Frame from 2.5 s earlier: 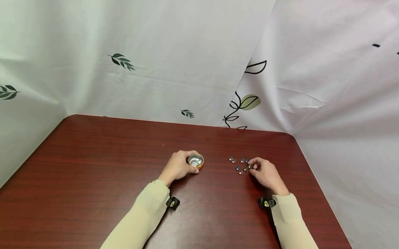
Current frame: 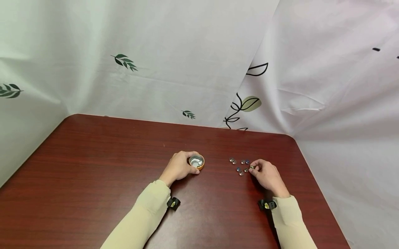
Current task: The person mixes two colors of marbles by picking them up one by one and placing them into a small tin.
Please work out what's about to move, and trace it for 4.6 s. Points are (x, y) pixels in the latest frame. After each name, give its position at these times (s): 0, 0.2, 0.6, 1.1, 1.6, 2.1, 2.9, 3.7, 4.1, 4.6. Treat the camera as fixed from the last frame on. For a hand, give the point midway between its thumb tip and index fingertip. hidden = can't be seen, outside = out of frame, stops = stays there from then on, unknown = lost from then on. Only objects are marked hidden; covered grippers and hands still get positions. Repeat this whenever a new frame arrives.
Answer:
green glass marble: (252, 167) (252, 167) (250, 165) (247, 163) (241, 161) (234, 160) (225, 159) (216, 159) (211, 159) (202, 160)
right hand: (250, 170) (250, 170) (248, 168) (245, 166) (239, 164) (232, 163) (221, 163) (212, 162) (207, 163) (197, 162)

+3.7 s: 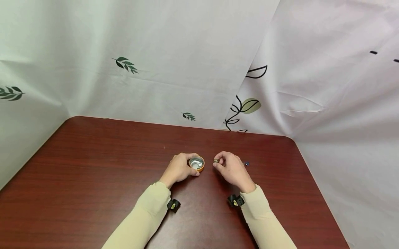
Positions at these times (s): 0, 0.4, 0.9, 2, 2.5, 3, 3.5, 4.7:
green glass marble: (216, 161) (211, 161) (203, 162) (198, 163) (197, 164) stops
right hand: (212, 164) (207, 164) (198, 164) (194, 167) (194, 167) (195, 166) (198, 164) (217, 161)

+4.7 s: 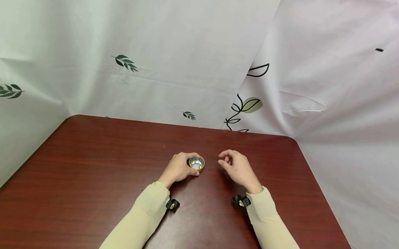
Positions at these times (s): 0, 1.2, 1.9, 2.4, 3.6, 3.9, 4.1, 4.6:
right hand: (217, 161) (240, 156) (244, 158) (246, 160) (246, 166) stops

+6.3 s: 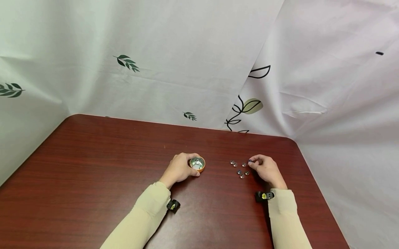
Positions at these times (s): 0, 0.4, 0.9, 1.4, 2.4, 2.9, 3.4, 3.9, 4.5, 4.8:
blue glass marble: (251, 161) (250, 160) (248, 157) (244, 157) (238, 154) (230, 154) (221, 157) (214, 157) (208, 159) (205, 160)
right hand: (248, 164) (248, 162) (246, 161) (242, 160) (235, 157) (227, 158) (218, 160) (211, 161) (204, 163) (201, 164)

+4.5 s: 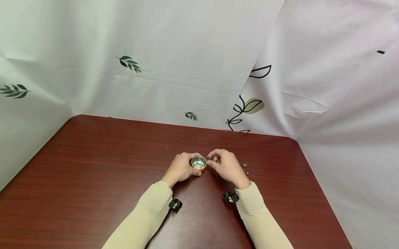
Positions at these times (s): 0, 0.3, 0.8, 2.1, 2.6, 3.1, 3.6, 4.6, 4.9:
blue glass marble: (209, 158) (207, 160) (202, 160) (199, 161) (199, 161) (198, 161) (199, 163) stops
right hand: (205, 162) (202, 163) (198, 164) (195, 164) (194, 165) (195, 164) (195, 163) (204, 163) (207, 163)

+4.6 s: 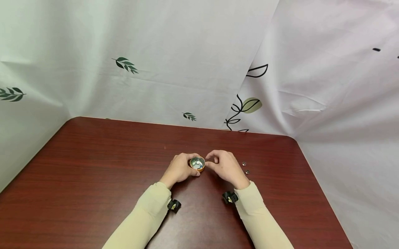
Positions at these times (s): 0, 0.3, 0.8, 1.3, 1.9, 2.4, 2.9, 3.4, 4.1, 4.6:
right hand: (202, 163) (205, 163) (210, 164) (215, 164) (220, 163) (224, 163) (230, 162) (235, 162) (240, 161) (241, 163)

